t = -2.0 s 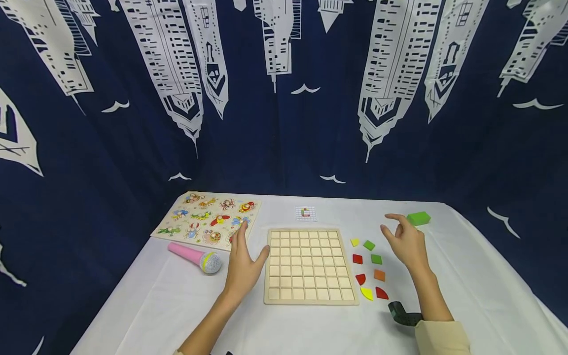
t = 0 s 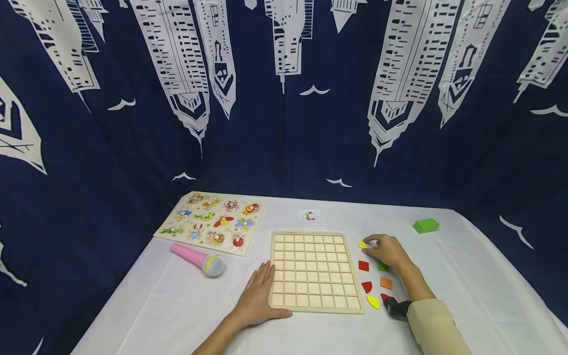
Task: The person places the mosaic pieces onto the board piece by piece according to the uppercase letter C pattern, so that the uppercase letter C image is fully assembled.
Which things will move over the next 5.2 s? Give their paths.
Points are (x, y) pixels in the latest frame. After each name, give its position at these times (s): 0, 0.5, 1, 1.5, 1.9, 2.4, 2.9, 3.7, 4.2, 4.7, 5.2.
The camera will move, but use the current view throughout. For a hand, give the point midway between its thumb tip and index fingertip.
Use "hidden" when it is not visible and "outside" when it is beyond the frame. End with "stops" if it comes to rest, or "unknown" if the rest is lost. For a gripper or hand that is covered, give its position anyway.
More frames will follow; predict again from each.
yellow quarter-circle tile: (362, 245) (361, 245) (362, 244) (340, 234) (324, 241) (319, 246) stops
red square tile: (364, 265) (364, 265) (364, 265) (364, 265) (364, 265) (364, 265) (364, 265) (364, 265) (362, 262) (329, 235) (311, 245)
right hand: (370, 247) (370, 247) (370, 246) (347, 236) (331, 244) (326, 248) (327, 248) (369, 261) (370, 263) (337, 237) (319, 244)

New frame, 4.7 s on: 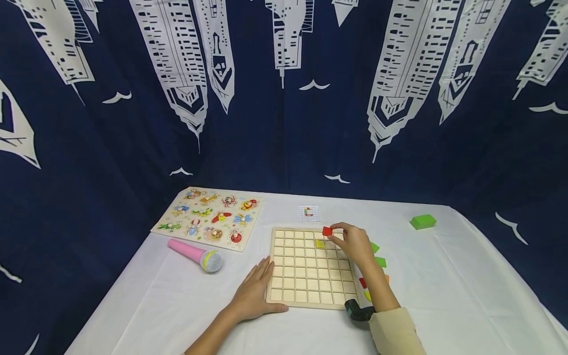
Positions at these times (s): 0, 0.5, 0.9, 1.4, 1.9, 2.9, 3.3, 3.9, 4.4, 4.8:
red square tile: (328, 232) (310, 241) stops
yellow quarter-circle tile: (367, 295) (367, 295) (367, 295) (367, 295) (367, 295) (371, 296) (372, 296) (372, 298) (371, 295) (344, 254)
right hand: (336, 234) (317, 240) (317, 243) (344, 240) (380, 268) (379, 298) (375, 298) (376, 298) (377, 295) (352, 256)

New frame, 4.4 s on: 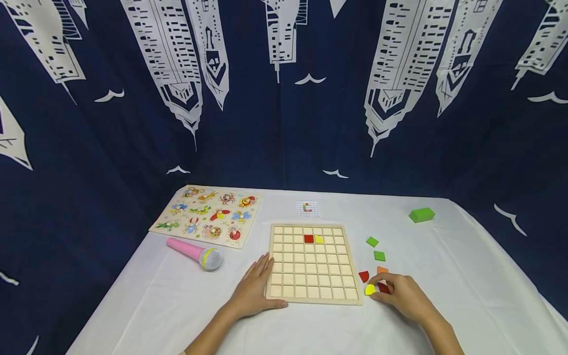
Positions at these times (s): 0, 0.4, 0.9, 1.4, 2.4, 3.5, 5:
yellow quarter-circle tile: (370, 290) (342, 250) (299, 233) (299, 238) stops
green square tile: (372, 242) (372, 242) (372, 242) (372, 242) (372, 242) (351, 231) (299, 248)
right hand: (375, 289) (350, 252) (306, 233) (306, 238) (374, 233) (361, 234) (310, 246)

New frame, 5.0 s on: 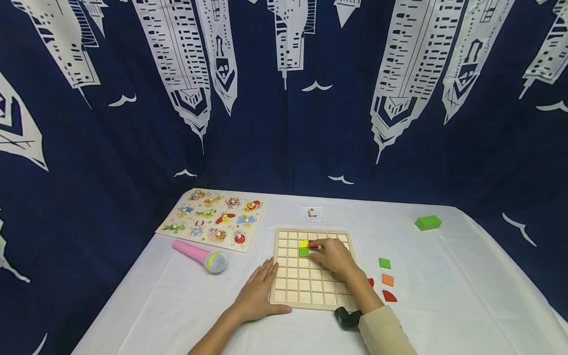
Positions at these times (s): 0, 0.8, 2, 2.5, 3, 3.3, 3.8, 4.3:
green square tile: (384, 263) (384, 263) (359, 253) (314, 258) (304, 262) stops
right hand: (314, 251) (394, 254) (369, 255) (324, 258) (313, 262) (313, 262) (324, 261) (317, 270)

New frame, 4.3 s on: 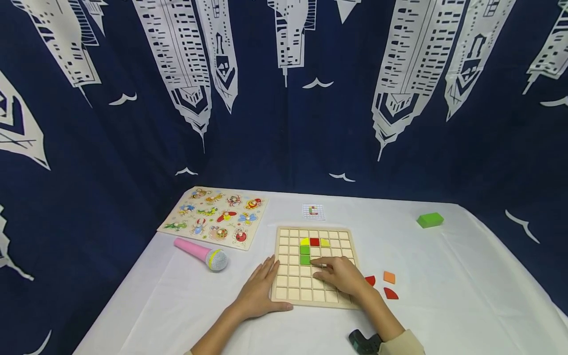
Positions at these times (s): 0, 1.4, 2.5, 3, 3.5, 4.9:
red quarter-circle tile: (371, 280) (371, 278) (373, 270) (372, 273) (374, 271) (306, 269)
right hand: (318, 268) (378, 277) (378, 271) (373, 274) (378, 272) (312, 270)

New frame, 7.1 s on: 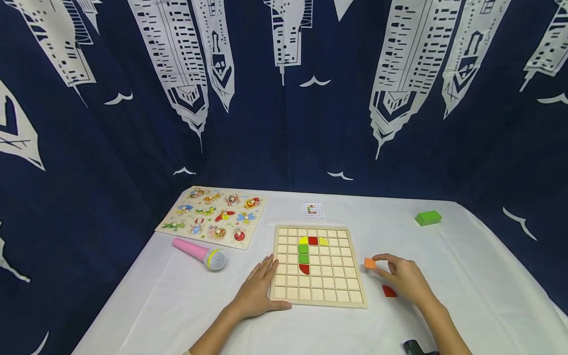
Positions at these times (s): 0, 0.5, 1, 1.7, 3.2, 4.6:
orange square tile: (369, 263) (323, 270) (317, 269) stops
red quarter-circle tile: (389, 292) (389, 292) (389, 292) hidden (383, 285) (370, 276)
right hand: (379, 266) (332, 271) (325, 269) (368, 274) (389, 286) (373, 277)

